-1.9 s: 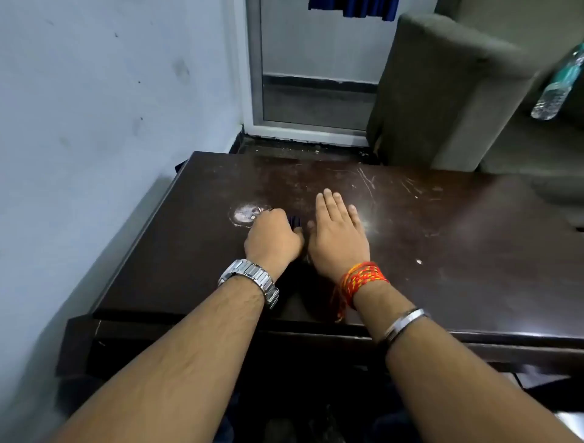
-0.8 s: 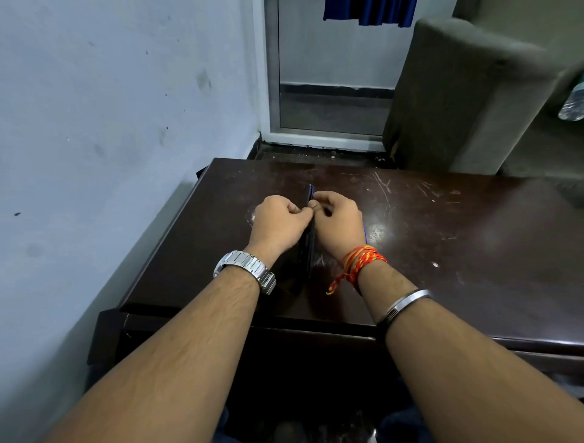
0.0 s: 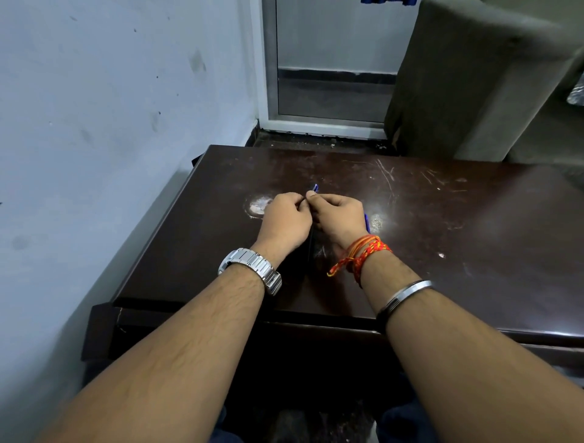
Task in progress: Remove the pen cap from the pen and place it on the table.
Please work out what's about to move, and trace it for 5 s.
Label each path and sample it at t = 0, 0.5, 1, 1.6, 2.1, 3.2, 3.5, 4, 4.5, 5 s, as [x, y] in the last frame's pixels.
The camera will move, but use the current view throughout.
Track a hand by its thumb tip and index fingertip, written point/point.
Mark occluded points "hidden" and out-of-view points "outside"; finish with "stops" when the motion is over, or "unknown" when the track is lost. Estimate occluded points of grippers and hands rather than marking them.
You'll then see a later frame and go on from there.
black pen barrel: [311, 227] [313, 221] [289, 203] [279, 216] [287, 204] [314, 220] stops
black pen grip with blue tip: hidden hidden [293, 197] [282, 207] [291, 194] [319, 192] stops
left hand: [302, 200]/[308, 217] [309, 198]/[317, 217] [310, 194]/[299, 222] [290, 220]/[278, 226] [290, 211]/[293, 219] [317, 214]/[305, 195] [309, 214]/[316, 200] [316, 218]/[314, 223] [311, 218]/[311, 226] [311, 221]/[313, 228]
right hand: [305, 193]/[302, 201] [311, 191]/[308, 200] [318, 185]/[316, 192] [309, 206]/[307, 213] [296, 199]/[295, 213] [316, 196]/[308, 204] [307, 192]/[311, 197] [320, 190]/[314, 195] [310, 193]/[316, 191] [319, 194]/[318, 187]

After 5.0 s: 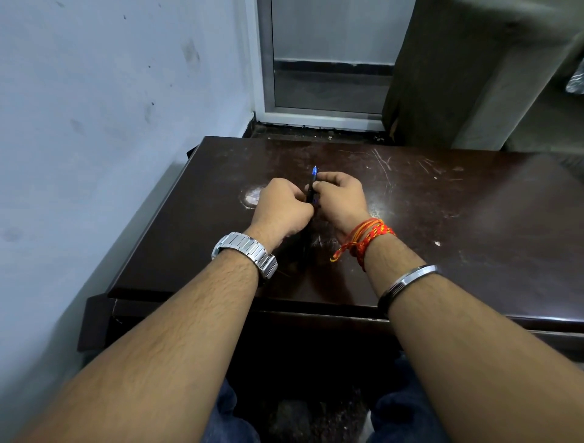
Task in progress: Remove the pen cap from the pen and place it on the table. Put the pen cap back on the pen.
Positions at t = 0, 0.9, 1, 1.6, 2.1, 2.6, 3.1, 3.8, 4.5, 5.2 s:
black pen barrel: [312, 206] [312, 203] [314, 204] [313, 204] [303, 227] [285, 242] [285, 240] [300, 234] hidden hidden
black pen grip with blue tip: [314, 177] [317, 175] [317, 175] [317, 174] [329, 167] [360, 180] stops
blue ink refill: hidden hidden hidden hidden [314, 193] [295, 191] [295, 188] [310, 182] [308, 204] [297, 227]
left hand: [306, 210]/[308, 217] [303, 209]/[304, 216] [303, 211]/[305, 219] [303, 214]/[306, 221] [312, 215]/[307, 224] [300, 210]/[300, 218] [297, 209]/[298, 217] [308, 211]/[301, 221] [310, 206]/[299, 217] [303, 233]/[285, 223]
right hand: [314, 183]/[313, 176] [302, 180]/[314, 180] [304, 183]/[316, 179] [310, 183]/[316, 179] [322, 173]/[329, 170] [323, 184]/[325, 176] [321, 187]/[322, 179] [306, 187]/[303, 195] [316, 188]/[313, 195] [325, 200]/[321, 206]

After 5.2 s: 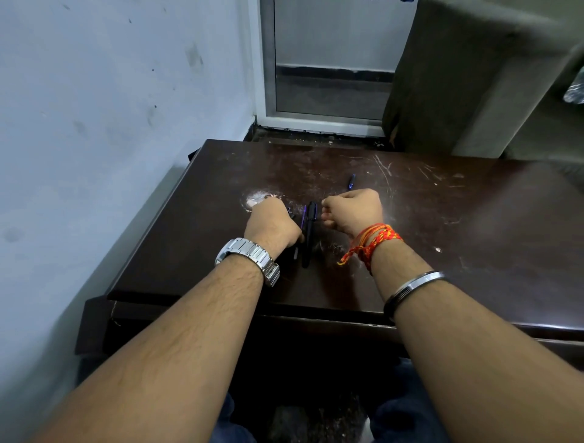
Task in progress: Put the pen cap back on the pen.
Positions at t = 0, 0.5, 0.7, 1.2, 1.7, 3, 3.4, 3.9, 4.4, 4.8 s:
black pen grip with blue tip: [350, 183] [350, 183] [350, 183] [350, 183] [350, 183] [350, 183] [350, 183] [350, 183] [391, 185] [389, 192]
blue ink refill: [300, 231] [297, 230] [298, 231] [304, 244] stops
blue ink refill: hidden hidden hidden [371, 251] hidden [361, 170] [344, 179] [319, 189] stops
left hand: [304, 237]/[286, 226] [292, 232]/[287, 229] [294, 232]/[288, 227] [296, 227]/[288, 227] [299, 219]/[294, 222] [330, 233]/[328, 221] [332, 231]/[333, 219] [323, 219]/[320, 212] stops
right hand: [326, 205]/[322, 210] [328, 211]/[323, 214] [327, 211]/[322, 214] [359, 202]/[359, 205] [366, 218]/[376, 218] [367, 162]/[362, 176] [347, 173]/[342, 189] [353, 200]/[366, 193] [358, 197]/[373, 212] [373, 208]/[381, 210]

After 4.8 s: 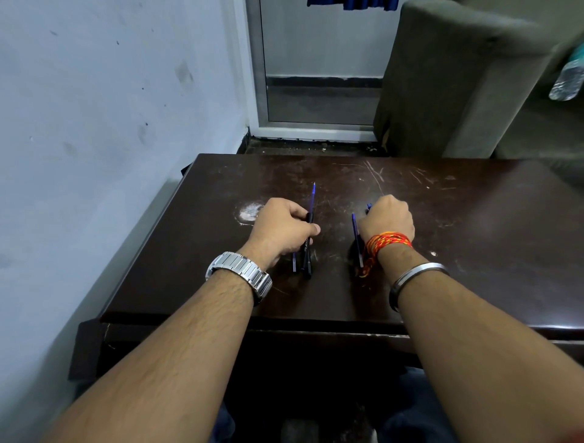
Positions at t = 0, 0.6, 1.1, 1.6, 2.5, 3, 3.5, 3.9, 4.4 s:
black pen grip with blue tip: [370, 207] [340, 176] [337, 173] [330, 172] [310, 187] [307, 186] [312, 186] stops
left hand: [316, 229]/[314, 224] [319, 230]/[317, 220] [316, 228]/[315, 221] [318, 228]/[317, 220] [312, 220]/[312, 217] [312, 216]/[312, 214] [313, 217]/[310, 213] [312, 208]/[311, 203] [312, 215]/[305, 202]
right hand: [366, 215]/[374, 217] [344, 170]/[335, 171] [330, 174]/[343, 159] [327, 172]/[335, 161] [309, 189]/[311, 181] [309, 190]/[304, 188] [301, 195]/[308, 191] stops

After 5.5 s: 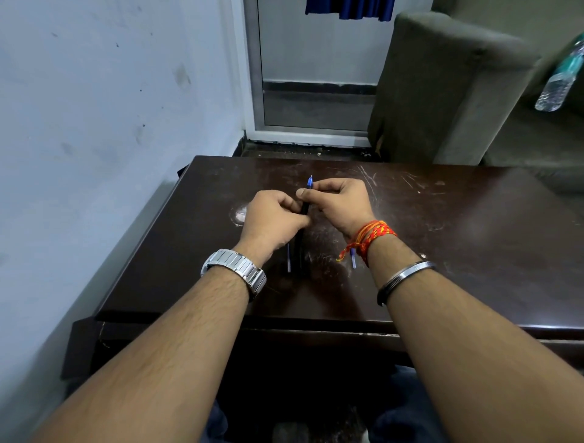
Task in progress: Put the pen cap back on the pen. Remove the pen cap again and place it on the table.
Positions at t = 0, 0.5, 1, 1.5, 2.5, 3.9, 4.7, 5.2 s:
black pen barrel: [301, 232] [305, 231] [306, 227] [303, 234] [290, 228] [305, 229] [362, 236] [356, 243]
black pen cap with blue clip: hidden hidden [273, 230] [272, 229] [278, 190] [307, 192] [358, 212] [352, 223]
black pen grip with blue tip: [309, 186] [312, 185] [309, 189] [305, 197] hidden hidden hidden hidden
left hand: [310, 221]/[302, 216] [316, 216]/[310, 216] [265, 214]/[266, 211] [271, 237]/[271, 233] [279, 198]/[278, 178] [309, 242]/[298, 204] [288, 227]/[275, 207] [286, 236]/[276, 221]
right hand: [299, 192]/[304, 193] [301, 189]/[304, 195] [301, 195]/[307, 200] [296, 207]/[304, 212] [289, 233]/[289, 227] [297, 221]/[306, 177] [349, 228]/[366, 221] [348, 234]/[364, 226]

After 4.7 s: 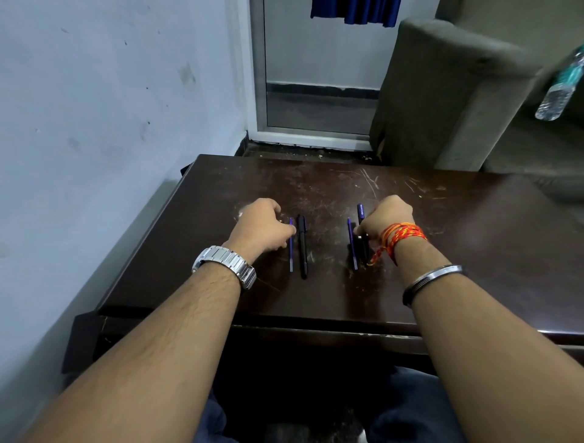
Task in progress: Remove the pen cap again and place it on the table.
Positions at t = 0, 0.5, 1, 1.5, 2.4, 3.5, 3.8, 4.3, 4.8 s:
black pen cap with blue clip: [360, 214] [355, 225] [357, 224] [358, 223] hidden hidden hidden [364, 224] [364, 224]
black pen with blue tip: [303, 247] [303, 247] [303, 247] [303, 247] [303, 238] [309, 194] [313, 194] [275, 188] [268, 187]
black pen cap with blue clip: [302, 224] [302, 224] [302, 224] [302, 224] [302, 225] [317, 176] [320, 174] hidden hidden
left hand: [291, 227]/[278, 207] [288, 236]/[279, 221] [290, 242]/[283, 233] [293, 241]/[284, 236] [314, 245]/[301, 251] [309, 182]/[317, 204] [312, 181]/[320, 211] [277, 201]/[280, 201] [273, 200]/[274, 198]
right hand: [351, 229]/[368, 224] [350, 235]/[366, 228] [351, 237]/[365, 230] [361, 225]/[369, 225] [330, 225]/[338, 226] [308, 181]/[308, 183] [311, 180]/[309, 183] [288, 218]/[288, 220] [271, 253]/[277, 249]

